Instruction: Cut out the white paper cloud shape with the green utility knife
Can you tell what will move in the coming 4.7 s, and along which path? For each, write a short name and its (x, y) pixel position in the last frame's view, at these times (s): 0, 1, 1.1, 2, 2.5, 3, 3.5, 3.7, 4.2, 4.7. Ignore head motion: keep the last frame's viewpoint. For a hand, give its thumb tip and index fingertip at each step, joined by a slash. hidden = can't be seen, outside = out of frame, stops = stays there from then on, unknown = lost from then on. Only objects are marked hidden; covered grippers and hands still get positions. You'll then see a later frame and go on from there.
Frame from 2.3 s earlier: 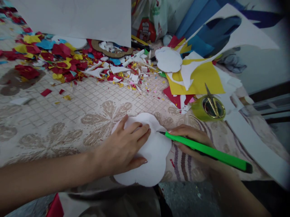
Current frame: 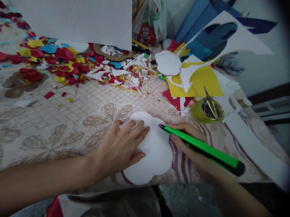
green utility knife: (201, 147) (192, 133) (192, 135) (188, 127) (196, 148) (203, 150) (197, 149) (197, 149) (202, 140) (202, 140)
large white paper cloud: (145, 148) (142, 144) (142, 144) (144, 139) stops
left hand: (144, 149)/(149, 130) (146, 150)/(148, 135) stops
right hand: (173, 136)/(169, 129) (167, 127)/(163, 121) (168, 128)/(163, 122) (164, 121)/(162, 117) (170, 134)/(168, 128) (173, 133)/(172, 128) (170, 134)/(168, 128) (169, 133)/(168, 129) (175, 133)/(172, 126) (175, 134)/(171, 127)

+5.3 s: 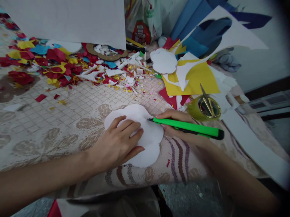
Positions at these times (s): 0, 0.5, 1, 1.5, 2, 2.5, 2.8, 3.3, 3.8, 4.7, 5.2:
green utility knife: (186, 127) (192, 136) (192, 137) (191, 138) (189, 131) (178, 116) (181, 120) (180, 122) (177, 127) (183, 125) (182, 128)
large white paper cloud: (135, 136) (134, 136) (134, 136) (134, 136) (134, 137) (134, 144) (134, 144) (133, 145) stops
left hand: (143, 145)/(143, 133) (140, 145)/(143, 133) (140, 145)/(143, 133) (140, 145)/(143, 132) (142, 146)/(143, 134) (142, 152)/(148, 141) (142, 151)/(148, 140) (144, 153)/(147, 141) (142, 154)/(149, 141) (145, 154)/(148, 140) (145, 153)/(149, 140)
right hand: (162, 126)/(156, 121) (166, 129)/(161, 123) (165, 129)/(162, 122) (165, 130)/(161, 123) (165, 127)/(160, 122) (155, 120)/(150, 116) (160, 123)/(153, 118) (157, 124)/(150, 119) (156, 126)/(147, 122) (160, 125)/(155, 118) (158, 126)/(153, 121)

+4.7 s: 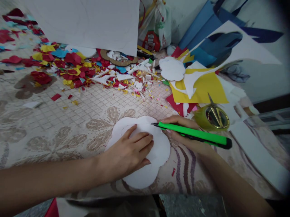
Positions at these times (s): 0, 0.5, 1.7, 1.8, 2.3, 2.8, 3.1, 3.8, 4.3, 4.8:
green utility knife: (192, 133) (191, 137) (194, 136) (195, 137) (192, 135) (207, 136) (201, 135) (193, 136) stops
large white paper cloud: (139, 151) (139, 151) (141, 151) (141, 151) (141, 151) (141, 152) (144, 149) (147, 151) stops
left hand: (151, 160)/(154, 145) (151, 159)/(155, 145) (151, 161)/(154, 144) (151, 161)/(154, 144) (147, 160)/(153, 146) (142, 162)/(153, 143) (145, 157)/(152, 139) stops
right hand: (167, 131)/(162, 124) (165, 132)/(161, 127) (168, 132)/(162, 125) (168, 132)/(162, 126) (165, 131)/(161, 126) (172, 129)/(169, 123) (170, 127)/(167, 122) (165, 127)/(162, 124) stops

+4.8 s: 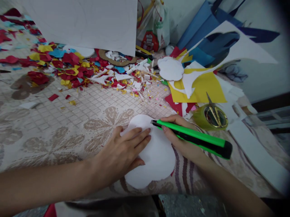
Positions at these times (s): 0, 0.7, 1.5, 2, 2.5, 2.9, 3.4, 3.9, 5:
green utility knife: (191, 136) (190, 140) (194, 126) (192, 127) (193, 127) (194, 133) (193, 135) (190, 142) (191, 124)

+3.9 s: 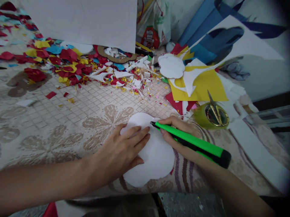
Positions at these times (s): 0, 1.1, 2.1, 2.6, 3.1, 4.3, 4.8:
green utility knife: (190, 141) (191, 123) (198, 124) (198, 125) (198, 128) (197, 126) (211, 123)
left hand: (142, 158)/(150, 138) (142, 157)/(150, 138) (142, 157)/(149, 139) (142, 154)/(149, 139) (142, 155)/(150, 139) (147, 152)/(149, 137) (144, 157)/(157, 150)
right hand: (163, 130)/(160, 126) (169, 125)/(165, 119) (173, 127)/(168, 121) (173, 127)/(167, 123) (172, 130)/(166, 125) (171, 125)/(166, 122) (178, 120)/(175, 115)

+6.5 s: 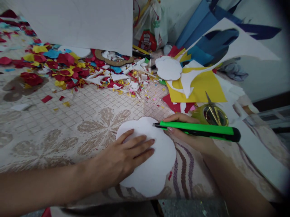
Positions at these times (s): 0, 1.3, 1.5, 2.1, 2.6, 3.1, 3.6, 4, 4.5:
green utility knife: (196, 129) (200, 135) (200, 135) (199, 136) (224, 142) (201, 140) (197, 144) (215, 143) (198, 142)
large white paper cloud: (145, 156) (145, 155) (144, 155) (145, 156) (144, 155) (143, 153) (143, 153) (141, 151) (139, 151)
left hand: (139, 163)/(154, 153) (139, 163)/(153, 151) (138, 163)/(153, 151) (139, 163)/(153, 152) (140, 162)/(153, 151) (139, 160)/(151, 148) (139, 159)/(152, 149) (141, 158)/(150, 146) (143, 158)/(149, 146)
right hand: (168, 128)/(164, 123) (169, 132)/(164, 126) (169, 131)/(164, 125) (167, 132)/(162, 128) (174, 129)/(170, 125) (167, 131)/(163, 127) (166, 133)/(161, 131) (171, 130)/(168, 127) (164, 131)/(162, 127)

